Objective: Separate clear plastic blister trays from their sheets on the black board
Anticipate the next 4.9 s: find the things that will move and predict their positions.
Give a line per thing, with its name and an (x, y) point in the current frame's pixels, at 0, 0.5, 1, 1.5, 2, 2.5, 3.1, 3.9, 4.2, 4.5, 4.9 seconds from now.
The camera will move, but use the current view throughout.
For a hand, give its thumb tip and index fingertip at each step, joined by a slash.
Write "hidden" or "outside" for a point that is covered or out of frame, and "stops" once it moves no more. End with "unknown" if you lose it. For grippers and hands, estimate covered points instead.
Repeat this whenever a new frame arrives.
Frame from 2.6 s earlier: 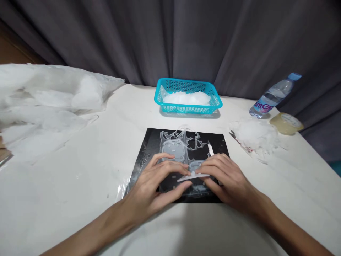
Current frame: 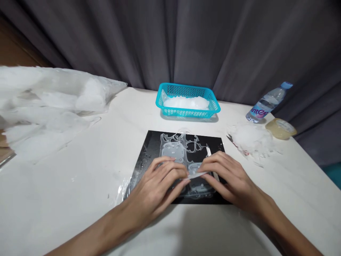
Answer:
translucent plastic tray piece: (195, 174) (172, 156) (181, 102) hidden hidden hidden hidden hidden hidden hidden hidden
white craft knife: (213, 167) (213, 167) (213, 167) (213, 167) (216, 162) (205, 170) (197, 169) (198, 172) (200, 175) (201, 178) (199, 173)
left hand: (183, 180)/(190, 180) (170, 141)/(168, 148) (181, 92)/(176, 94) (182, 106)/(182, 98) (176, 175)/(179, 149) (176, 175)/(180, 150) (177, 177)/(176, 145) (177, 178)/(178, 155) stops
right hand: (204, 174)/(200, 173) (205, 154)/(207, 149) (207, 155)/(203, 146) (216, 164)/(208, 147) (219, 159)/(207, 150) (187, 163)/(179, 165) (178, 171)/(178, 171) stops

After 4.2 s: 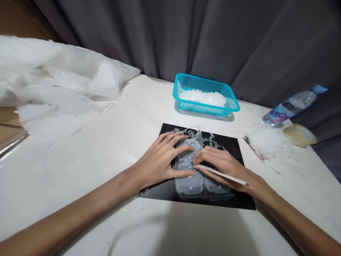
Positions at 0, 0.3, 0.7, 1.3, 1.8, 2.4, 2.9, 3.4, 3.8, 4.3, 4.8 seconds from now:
white craft knife: (222, 174) (223, 178) (221, 173) (221, 182) (225, 174) (220, 178) (223, 177) (221, 177) (224, 179) (220, 179) (221, 181)

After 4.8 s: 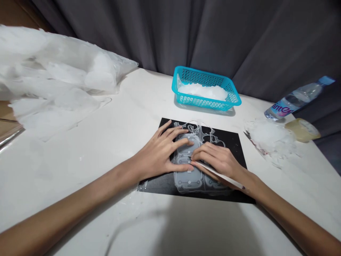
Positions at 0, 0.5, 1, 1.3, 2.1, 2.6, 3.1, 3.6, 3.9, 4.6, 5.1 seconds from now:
translucent plastic tray piece: (188, 146) (188, 146) (196, 136) (189, 142) (182, 144) (181, 145) (176, 134) (179, 145) (174, 142) (182, 148) (187, 146)
clear plastic blister sheet: (202, 160) (202, 160) (201, 158) (201, 158) (202, 158) (200, 157) (206, 152) (206, 154) stops
white craft knife: (220, 175) (223, 186) (244, 140) (252, 140) (179, 153) stops
left hand: (193, 171)/(193, 145) (195, 172)/(194, 133) (195, 157)/(194, 125) (196, 145)/(192, 148) (195, 140)/(188, 144) (190, 133)/(185, 137) (185, 121)/(179, 125) (192, 146)/(188, 139) (177, 128)/(174, 134) (192, 137)/(189, 141) (190, 139)/(189, 141)
right hand: (194, 162)/(193, 162) (194, 159)/(189, 153) (207, 135)/(199, 132) (216, 134)/(212, 136) (202, 146)/(195, 142) (199, 148)/(198, 151) (211, 138)/(204, 130) (196, 148)/(191, 149) (195, 148)/(193, 151) (197, 149)/(197, 145) (201, 146)/(199, 147)

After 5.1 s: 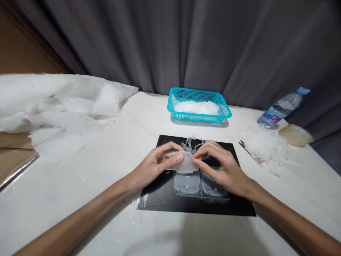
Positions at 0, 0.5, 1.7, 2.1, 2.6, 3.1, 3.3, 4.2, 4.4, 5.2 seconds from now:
translucent plastic tray piece: (184, 162) (187, 163) (195, 161) (197, 162) (194, 162) (196, 162) (197, 161) hidden hidden hidden
white craft knife: (175, 170) (175, 170) (175, 170) (175, 170) hidden hidden hidden (169, 167) (169, 165) (227, 190)
left hand: (186, 156)/(186, 157) (184, 160)/(185, 159) (197, 174)/(195, 148) (198, 179)/(197, 149) (195, 172)/(197, 149) (195, 169)/(198, 149) (194, 170)/(195, 147) (179, 163)/(177, 165) (180, 163)/(179, 164) (183, 182)/(193, 173)
right hand: (196, 161)/(194, 162) (197, 162)/(196, 162) (198, 156)/(199, 149) (198, 155)/(196, 153) (197, 158)/(196, 155) (199, 157)/(197, 154) (201, 153)/(199, 151) (185, 168)/(177, 156) (190, 169)/(177, 158) (198, 189)/(196, 191)

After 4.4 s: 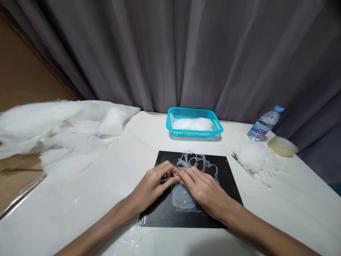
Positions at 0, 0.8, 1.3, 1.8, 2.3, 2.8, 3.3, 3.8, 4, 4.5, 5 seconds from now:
translucent plastic tray piece: (183, 196) (183, 196) (183, 196) (183, 196) (183, 196) (183, 196) (183, 196) (184, 185) (184, 182) (188, 182) (202, 166)
white craft knife: (169, 179) (221, 200) (219, 211) (217, 214) (217, 219) (221, 223) (224, 228) (214, 223) (214, 219) (221, 226) (240, 180)
left hand: (179, 177)/(178, 178) (182, 196)/(192, 187) (184, 207)/(192, 186) (184, 208)/(192, 185) (184, 208)/(192, 186) (184, 208)/(192, 185) (184, 206)/(192, 183) (188, 192)/(175, 207) (192, 189)/(191, 201) (186, 195)/(185, 203) (186, 184)/(172, 188)
right hand: (188, 182)/(176, 173) (196, 201)/(194, 203) (197, 210)/(191, 207) (195, 212)/(189, 212) (194, 213)/(187, 213) (196, 211)/(193, 214) (197, 208)/(194, 211) (194, 200)/(187, 190) (196, 195)/(189, 186) (201, 185)/(193, 178) (213, 168)/(206, 168)

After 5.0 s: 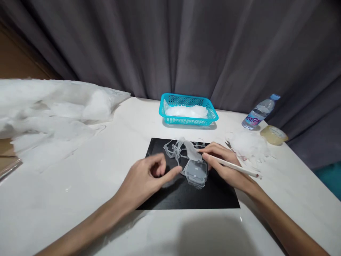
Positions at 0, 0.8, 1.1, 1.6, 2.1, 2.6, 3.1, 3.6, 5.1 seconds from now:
translucent plastic tray piece: (192, 150) (172, 166) (173, 169) (152, 150) (167, 163) (168, 177) (166, 161) (171, 169) (174, 182)
white craft knife: (231, 165) (209, 174) (209, 161) stops
left hand: (177, 171)/(162, 175) (178, 165)/(175, 162) (184, 163)/(181, 167) (156, 140)/(153, 144) (178, 165)/(170, 153) (181, 174)/(175, 179) (174, 150)/(171, 153) (182, 172)/(176, 160) (180, 172)/(177, 174)
right hand: (204, 155)/(198, 155) (202, 160)/(195, 152) (186, 169)/(182, 167) (192, 169)/(190, 177) (189, 173)/(182, 157) (184, 179)/(180, 181) (187, 170)/(185, 171) (185, 176)/(187, 171) (187, 183)/(188, 185)

